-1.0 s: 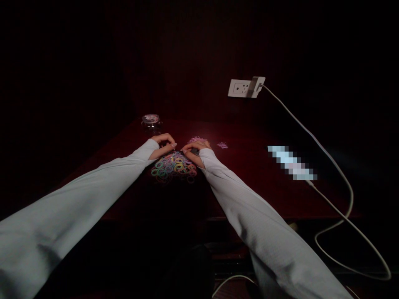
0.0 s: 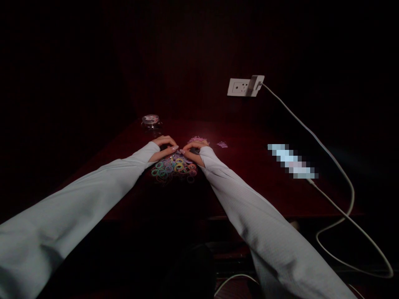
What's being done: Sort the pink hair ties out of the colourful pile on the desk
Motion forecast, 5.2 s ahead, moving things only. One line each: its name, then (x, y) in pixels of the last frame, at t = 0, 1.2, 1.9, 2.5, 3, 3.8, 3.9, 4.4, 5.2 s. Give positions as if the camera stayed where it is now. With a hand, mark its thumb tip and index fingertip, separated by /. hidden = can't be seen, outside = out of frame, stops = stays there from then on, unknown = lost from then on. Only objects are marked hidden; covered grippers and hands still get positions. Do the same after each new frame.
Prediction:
purple hair tie: (179, 150) (228, 141) (223, 145) hidden hidden hidden hidden hidden hidden
purple hair tie: hidden hidden (177, 151) (228, 136) (224, 144) (223, 144) (223, 144) hidden hidden
left hand: (178, 147)/(175, 152) (180, 158)/(174, 159) (178, 147)/(174, 151) (179, 151)/(174, 155) (179, 153)/(174, 154) (179, 154)/(179, 153) (178, 154)/(178, 153) (179, 160)/(179, 157) (184, 169)/(186, 165)
right hand: (177, 151)/(180, 152) (230, 134)/(226, 139) (173, 156)/(177, 155) (228, 134)/(227, 137) (226, 138)/(226, 137) (185, 154)/(190, 155) (180, 161)/(185, 158) (186, 143)/(191, 152) (192, 155)/(199, 157)

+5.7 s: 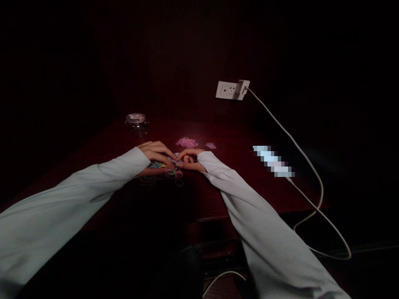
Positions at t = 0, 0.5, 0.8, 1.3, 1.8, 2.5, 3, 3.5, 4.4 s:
purple hair tie: hidden hidden (178, 164) (182, 156) (197, 141) (211, 145) (211, 145) (211, 145) hidden
left hand: (171, 169)/(173, 169) (170, 168)/(173, 169) (170, 165)/(174, 164) (171, 163)/(172, 162) (171, 164)/(172, 163) (166, 157)/(169, 156) (154, 183)/(170, 155) unknown
right hand: (176, 167)/(176, 164) (175, 167)/(177, 164) (170, 169)/(180, 164) (172, 156)/(184, 158) (194, 136)/(201, 145) (218, 134)/(217, 140) (170, 181)/(168, 151) (163, 179)/(160, 153) (171, 155)/(172, 155)

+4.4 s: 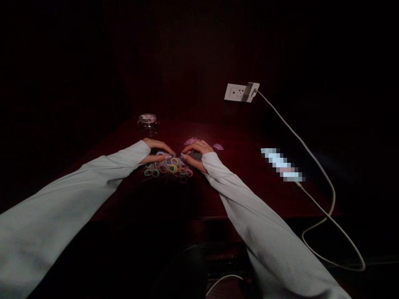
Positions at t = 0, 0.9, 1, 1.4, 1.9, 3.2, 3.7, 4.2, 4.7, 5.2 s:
purple hair tie: hidden hidden hidden hidden (175, 177) (222, 145) (219, 145) (216, 145) hidden hidden
left hand: (171, 157)/(175, 156) (171, 150)/(172, 152) (171, 151)/(173, 153) (175, 154)/(177, 155) (174, 150)/(176, 153) (172, 149)/(173, 150) (170, 161)/(168, 149) (175, 174)/(179, 154) (176, 162)/(175, 158) (173, 158)/(175, 158)
right hand: (180, 154)/(181, 154) (168, 173)/(167, 170) (171, 168)/(170, 165) (165, 186)/(168, 173) (171, 186)/(174, 177) (224, 140)/(225, 145) (193, 156)/(195, 143) (173, 175)/(170, 157) (176, 155)/(174, 156) (177, 155)/(176, 155)

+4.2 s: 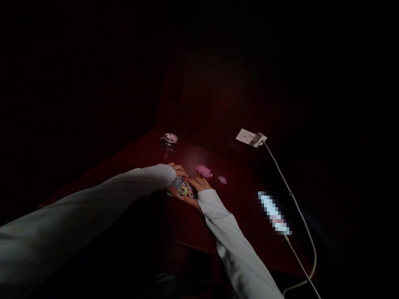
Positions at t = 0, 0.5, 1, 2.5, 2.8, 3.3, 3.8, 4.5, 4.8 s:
left hand: (180, 195)/(187, 177) (185, 185)/(184, 180) (184, 181)/(184, 180) (188, 174)/(188, 173) (191, 177)/(193, 175) (191, 180)/(194, 181) (190, 183)/(197, 179) (187, 184)/(195, 178) (186, 183)/(194, 178)
right hand: (180, 196)/(181, 178) (188, 180)/(185, 179) (189, 179)/(187, 179) (195, 174)/(192, 173) (198, 174)/(196, 176) (194, 191)/(194, 186) stops

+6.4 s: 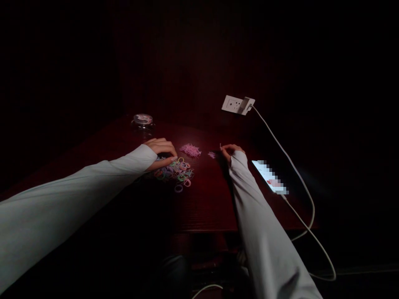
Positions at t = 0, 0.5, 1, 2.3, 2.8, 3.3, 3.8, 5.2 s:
purple hair tie: hidden hidden hidden hidden hidden hidden (177, 175) (182, 157)
left hand: (175, 157)/(174, 160) (174, 156)/(171, 159) (172, 155)/(165, 161) (170, 151)/(165, 156) (173, 159)/(174, 158) (174, 167)/(171, 162) (172, 160)/(171, 163) (181, 159)/(179, 166)
right hand: (217, 148)/(217, 151) (217, 148)/(218, 152) (180, 164)/(183, 163) (176, 162)/(177, 161) (190, 154)/(190, 166) (183, 173)/(182, 169) (177, 176)/(178, 175) (178, 151)/(181, 157)

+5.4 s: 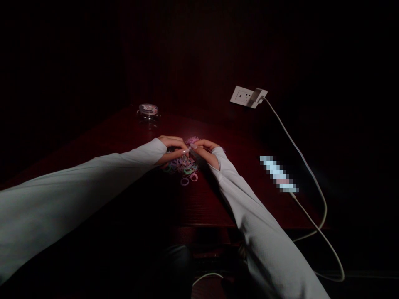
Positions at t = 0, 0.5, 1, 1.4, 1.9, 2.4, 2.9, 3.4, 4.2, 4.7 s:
purple hair tie: (190, 148) (235, 146) (224, 148) (221, 149) (221, 149) (221, 149) hidden hidden hidden hidden
left hand: (188, 151)/(185, 158) (183, 151)/(179, 156) (183, 153)/(180, 157) (180, 148)/(184, 143) (177, 163)/(185, 145) (179, 166)/(181, 157) (178, 148)/(181, 148) (176, 145)/(181, 146) (175, 141)/(180, 141) (177, 149)/(178, 147)
right hand: (186, 144)/(189, 150) (232, 139)/(235, 147) (221, 143)/(225, 149) (228, 138)/(226, 144) (188, 154)/(186, 150) (185, 161)/(182, 157) (188, 150)/(186, 150) (187, 150)/(184, 153) (191, 149)/(186, 151) (188, 155)/(184, 153)

